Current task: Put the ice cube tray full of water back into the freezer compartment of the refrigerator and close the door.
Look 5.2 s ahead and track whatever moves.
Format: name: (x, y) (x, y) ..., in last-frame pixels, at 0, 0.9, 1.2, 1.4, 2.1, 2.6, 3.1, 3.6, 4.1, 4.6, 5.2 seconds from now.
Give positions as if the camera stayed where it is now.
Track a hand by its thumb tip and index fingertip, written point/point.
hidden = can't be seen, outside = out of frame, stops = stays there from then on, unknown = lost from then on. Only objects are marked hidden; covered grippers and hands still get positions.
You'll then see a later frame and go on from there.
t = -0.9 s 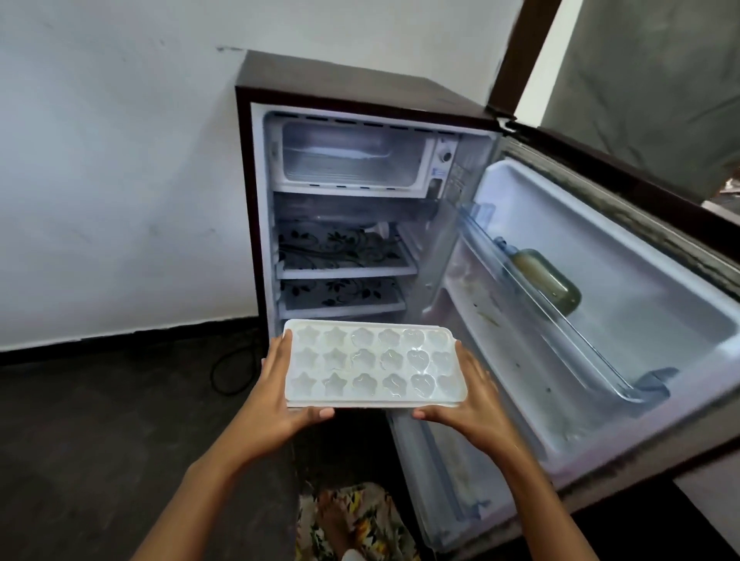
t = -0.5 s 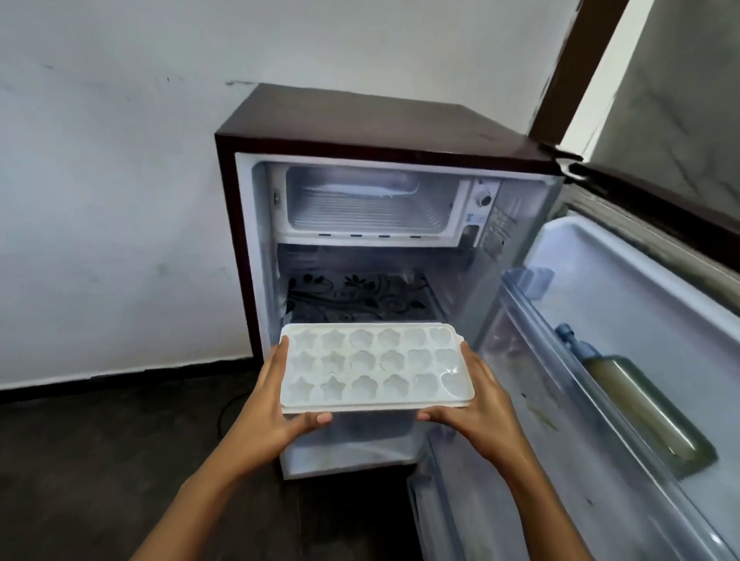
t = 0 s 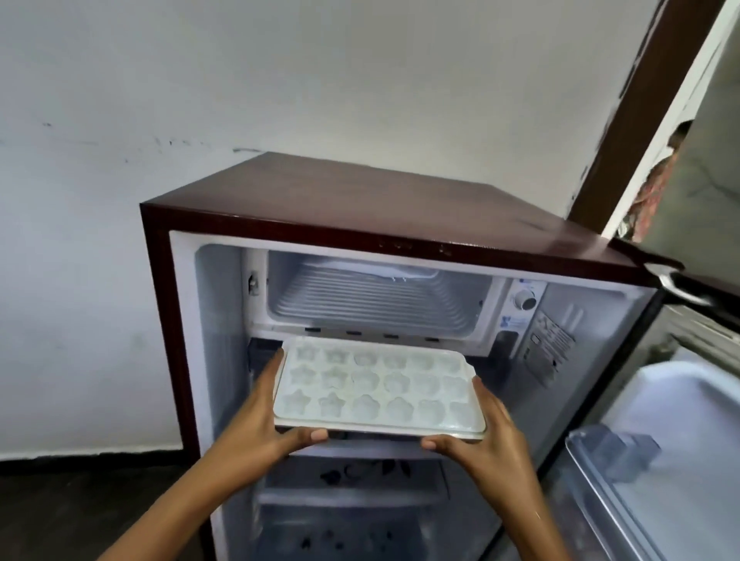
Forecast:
white ice cube tray: (377, 389) (368, 293) (367, 294) stops
maroon refrigerator door: (653, 463) (653, 463) (653, 463) (653, 463) (653, 463) (653, 463) (653, 463) outside outside outside outside
left hand: (330, 441)/(294, 337) (330, 312)/(321, 276) (329, 316)/(320, 279) (323, 305)/(317, 287) (315, 374)/(289, 316) outside/(245, 520) unknown
right hand: (421, 454)/(453, 366) (397, 316)/(419, 287) (392, 315)/(412, 292) (395, 313)/(417, 291) (403, 393)/(420, 348) outside unknown

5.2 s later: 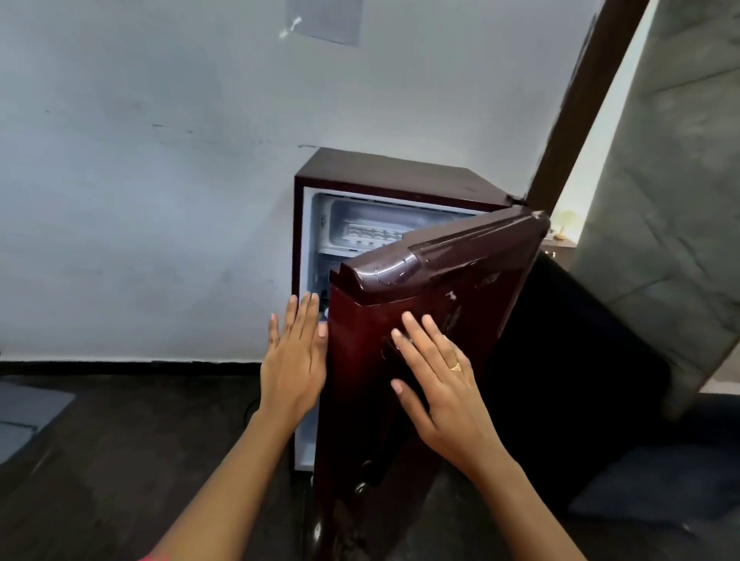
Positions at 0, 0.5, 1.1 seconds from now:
maroon refrigerator door: (422, 359) (410, 330) (409, 311)
left hand: (325, 326)/(314, 291) (304, 260)/(280, 235) (292, 225)/(283, 211)
right hand: (395, 378)/(395, 326) (321, 308)/(320, 269) (307, 274)/(304, 240)

